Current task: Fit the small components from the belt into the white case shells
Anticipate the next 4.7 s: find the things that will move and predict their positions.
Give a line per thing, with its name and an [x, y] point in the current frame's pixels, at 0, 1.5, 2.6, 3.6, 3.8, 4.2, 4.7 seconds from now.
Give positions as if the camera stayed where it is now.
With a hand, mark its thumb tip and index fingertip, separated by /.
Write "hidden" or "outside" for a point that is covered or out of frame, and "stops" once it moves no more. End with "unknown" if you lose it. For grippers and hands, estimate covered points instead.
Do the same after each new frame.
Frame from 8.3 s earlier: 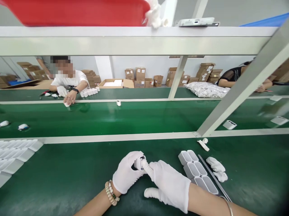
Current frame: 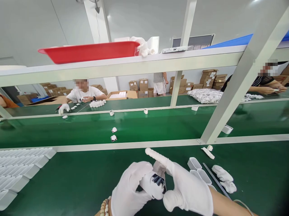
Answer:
white case shell: [150, 184] [169, 192] [172, 144] [193, 130] stops
white case shell: hidden hidden [204, 197] [191, 203] [171, 200] [148, 208] [146, 189]
small white-topped circuit board: [158, 182] hidden [167, 145] hidden hidden hidden hidden
small white-topped circuit board: [114, 138] [114, 138] [114, 138] [158, 136] [156, 139] [155, 162] [155, 162]
small white-topped circuit board: [114, 130] [114, 130] [114, 130] [114, 130] [114, 130] [162, 128] [159, 139]
left hand: [158, 186]/[152, 171] outside/[166, 190] [166, 179]/[158, 156] [187, 196]/[185, 188] [166, 190]/[165, 179] [78, 158]/[83, 162] [139, 192]/[138, 177]
right hand: outside/[146, 152] outside/[138, 182] [162, 151]/[161, 152] [155, 136]/[156, 136] [153, 143]/[155, 143] [159, 130]/[158, 127] [160, 140]/[158, 135]

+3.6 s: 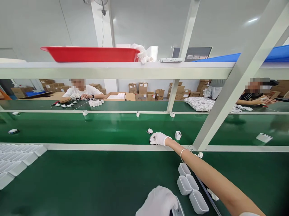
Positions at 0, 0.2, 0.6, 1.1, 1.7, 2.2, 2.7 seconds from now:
white case shell: [177, 208] [158, 203] [135, 210] [134, 191] [139, 199] stops
small white-topped circuit board: [152, 139] [150, 142] [146, 165] stops
small white-topped circuit board: [150, 131] [150, 131] [157, 132] [154, 141] [151, 197] [150, 199] [145, 196]
left hand: [175, 201]/[174, 193] [155, 194]/[155, 183] [70, 156]/[74, 161] [127, 194]/[128, 179] [138, 204]/[141, 189] [141, 207]/[143, 192] [141, 209]/[139, 187]
right hand: [149, 140]/[150, 140] [147, 146]/[148, 147] [154, 134]/[153, 131] [153, 144]/[152, 139] [153, 214]/[146, 196] [154, 215]/outside outside/[149, 214]

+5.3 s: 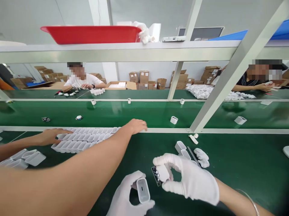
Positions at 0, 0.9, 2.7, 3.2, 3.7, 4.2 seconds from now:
white case shell: [143, 190] [155, 208] [158, 215] [149, 215] outside outside
small white-topped circuit board: [161, 174] [162, 194] [169, 184] [168, 200] [168, 212] [168, 213]
left hand: [144, 200]/[143, 176] [135, 178]/[133, 168] [150, 215]/[151, 195] [149, 214]/[145, 192] [153, 153]/[152, 159] [147, 146]/[154, 160]
right hand: [164, 188]/[153, 168] outside/[152, 180] [180, 197]/[159, 172] [180, 215]/[157, 178] outside/[168, 204] outside/[163, 203]

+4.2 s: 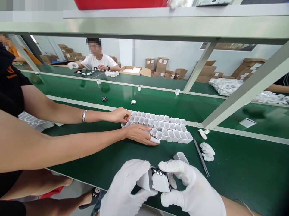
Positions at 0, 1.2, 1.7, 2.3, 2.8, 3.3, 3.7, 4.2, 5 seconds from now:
white case shell: [145, 180] hidden [184, 99] stops
white case shell: [181, 158] [181, 158] [177, 159] [150, 152] [148, 153] [146, 158] [147, 159] [148, 144] [159, 153]
small white-topped circuit board: [134, 102] [134, 102] [134, 102] [156, 96] [160, 147] [158, 150] [158, 153] [154, 149] [157, 153]
left hand: [151, 128]/[156, 141] [176, 163]/[180, 153] [138, 107]/[139, 109] [116, 150]/[119, 145] [125, 119]/[126, 124] [139, 109]/[139, 106] [127, 112]/[131, 114] [127, 137]/[127, 134] [131, 138]/[138, 132]

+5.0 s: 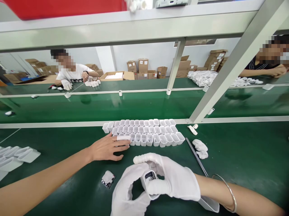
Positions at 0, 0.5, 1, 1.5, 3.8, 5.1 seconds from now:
white case shell: [150, 183] [150, 185] [151, 191] [140, 179] [169, 120] [169, 120]
white case shell: [189, 188] [189, 188] [189, 188] [189, 188] hidden [128, 202]
small white-topped circuit board: [150, 178] [152, 189] [154, 197] [141, 179] hidden hidden
small white-topped circuit board: [108, 179] [108, 179] [108, 179] [108, 179] [125, 175] [143, 196]
left hand: [122, 158]/[127, 149] [105, 142]/[97, 142] [150, 209]/[155, 178] [142, 181]/[127, 156] unknown
right hand: [145, 199]/[135, 164] [142, 187]/[130, 167] [148, 203]/[132, 180] [147, 188]/[137, 171] [128, 190]/[121, 167] [144, 205]/[154, 203]

